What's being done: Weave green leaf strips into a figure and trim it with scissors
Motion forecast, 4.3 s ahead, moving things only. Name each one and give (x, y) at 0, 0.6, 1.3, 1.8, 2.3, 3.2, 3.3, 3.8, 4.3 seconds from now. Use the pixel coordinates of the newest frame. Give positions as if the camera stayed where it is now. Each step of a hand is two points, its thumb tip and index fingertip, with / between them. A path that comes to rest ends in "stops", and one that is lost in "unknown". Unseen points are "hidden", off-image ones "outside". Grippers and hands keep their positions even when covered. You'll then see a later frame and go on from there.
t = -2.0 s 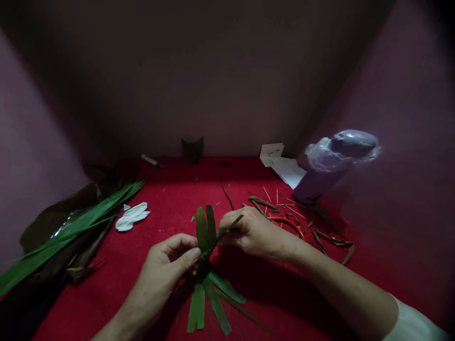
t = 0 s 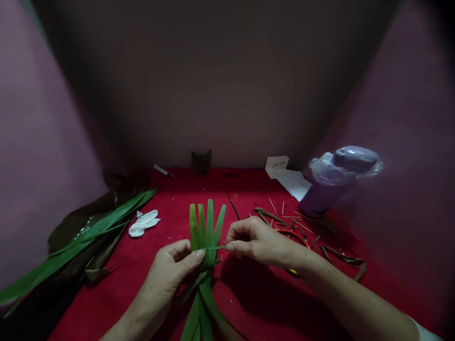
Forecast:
thin leaf strand: (219, 247) (218, 248) (215, 254) (213, 248) (205, 248) (211, 248) stops
left hand: (206, 250)/(210, 253) (207, 254)/(211, 252) (212, 256)/(216, 254) (206, 253)/(209, 253) (209, 260)/(209, 248) (206, 254)/(212, 250) stops

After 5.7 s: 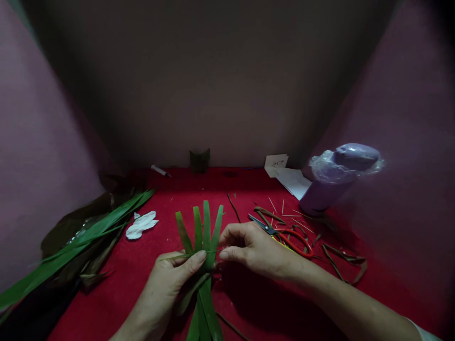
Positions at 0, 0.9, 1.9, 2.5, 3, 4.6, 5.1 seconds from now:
woven green leaf figure: (204, 268) (199, 266) (202, 265) (203, 265) (197, 260) hidden hidden
thin leaf strand: (205, 250) (185, 251) (169, 254) (162, 256) (165, 251) hidden hidden
left hand: (207, 253)/(214, 253) (199, 249)/(207, 254) (204, 250)/(211, 249) (203, 251)/(211, 251) (199, 244)/(203, 246) unknown
right hand: (223, 253)/(223, 252) (229, 240)/(231, 243) (225, 242)/(223, 247) (222, 244)/(221, 250) (254, 189)/(235, 215) unknown

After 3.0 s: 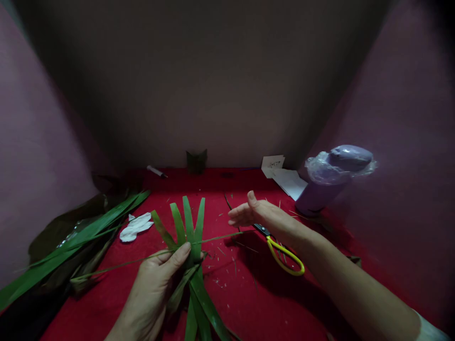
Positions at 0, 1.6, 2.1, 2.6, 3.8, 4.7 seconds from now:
woven green leaf figure: (193, 262) hidden hidden hidden (232, 260) (236, 265)
thin leaf strand: (160, 254) hidden hidden hidden (163, 254) (187, 255)

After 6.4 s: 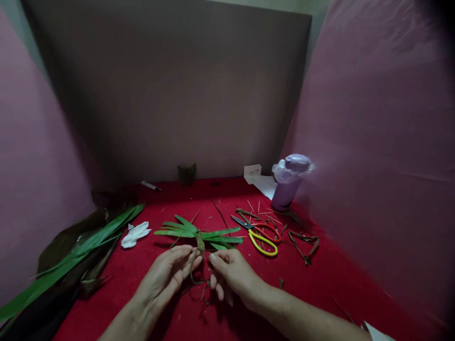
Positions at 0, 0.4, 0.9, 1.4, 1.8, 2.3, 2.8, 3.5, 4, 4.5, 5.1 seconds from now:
woven green leaf figure: (200, 238) (203, 238) (203, 239) (206, 239) (205, 238) (198, 245) (197, 257) (198, 262) (203, 261) (213, 250) (213, 254)
thin leaf strand: (193, 265) (206, 265) (208, 264) (212, 268) (214, 266) (226, 235) (228, 229) (221, 234) (224, 228) (229, 226) (230, 226)
left hand: (191, 253)/(192, 250) (208, 264)/(211, 265) (183, 234)/(185, 234) (205, 233)/(212, 223) (207, 235)/(211, 232) (208, 237)/(204, 234) (205, 249)/(204, 249) (207, 251)/(208, 250) (209, 247)/(208, 243) (229, 285)/(226, 288) (226, 278)/(226, 287)
right hand: (207, 253)/(208, 270) (216, 245)/(218, 263) (219, 246)/(219, 256) (221, 250)/(219, 259) (220, 246)/(219, 255) (221, 236)/(223, 236) (226, 232)/(226, 232) (222, 242)/(219, 237) (223, 236)/(223, 235) (226, 231)/(227, 231) (228, 229)/(230, 230)

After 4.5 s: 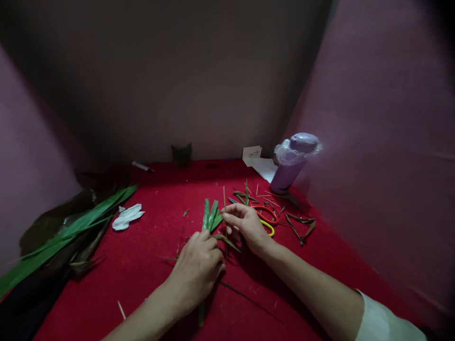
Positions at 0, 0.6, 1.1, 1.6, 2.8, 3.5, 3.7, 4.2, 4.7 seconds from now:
woven green leaf figure: (208, 233) (209, 237) (209, 237) (210, 237) (211, 237) (204, 246) (204, 247) (203, 251) (198, 246)
thin leaf strand: (225, 208) (227, 208) (225, 209) (223, 209) (215, 216) (214, 215) (214, 214) (216, 211) (216, 218)
left hand: (225, 265)/(222, 268) (222, 259)/(222, 267) (222, 257)/(222, 266) (222, 259)/(224, 267) (224, 261)/(225, 267) (199, 230)/(197, 226) (204, 237)/(204, 227) (210, 240)/(205, 244) (205, 237)/(207, 236)
right hand: (223, 214)/(223, 214) (224, 212)/(227, 212) (223, 213)/(225, 214) (221, 216)/(223, 217) (215, 225)/(217, 224) (216, 225)/(218, 225) (216, 224)/(218, 223) (218, 221)/(217, 222) (218, 224)/(214, 224)

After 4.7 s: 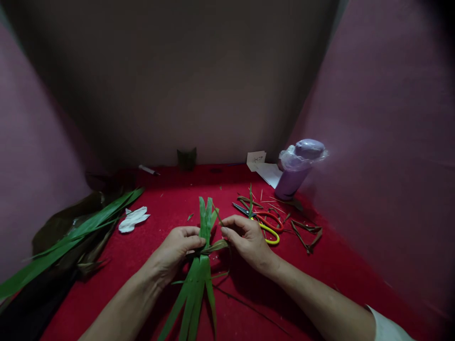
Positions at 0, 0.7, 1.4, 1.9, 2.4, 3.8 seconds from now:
woven green leaf figure: (203, 251) (199, 249) (201, 254) (202, 256) (212, 257) (202, 251)
left hand: (210, 242)/(212, 241) (210, 238)/(209, 235) (213, 241)/(213, 238) (215, 244)/(213, 242) (219, 244)/(217, 247) (210, 239)/(210, 241)
right hand: (223, 229)/(220, 229) (223, 232)/(218, 234) (224, 229)/(220, 227) (223, 228)/(224, 228) (220, 232)/(225, 240) (224, 232)/(216, 233)

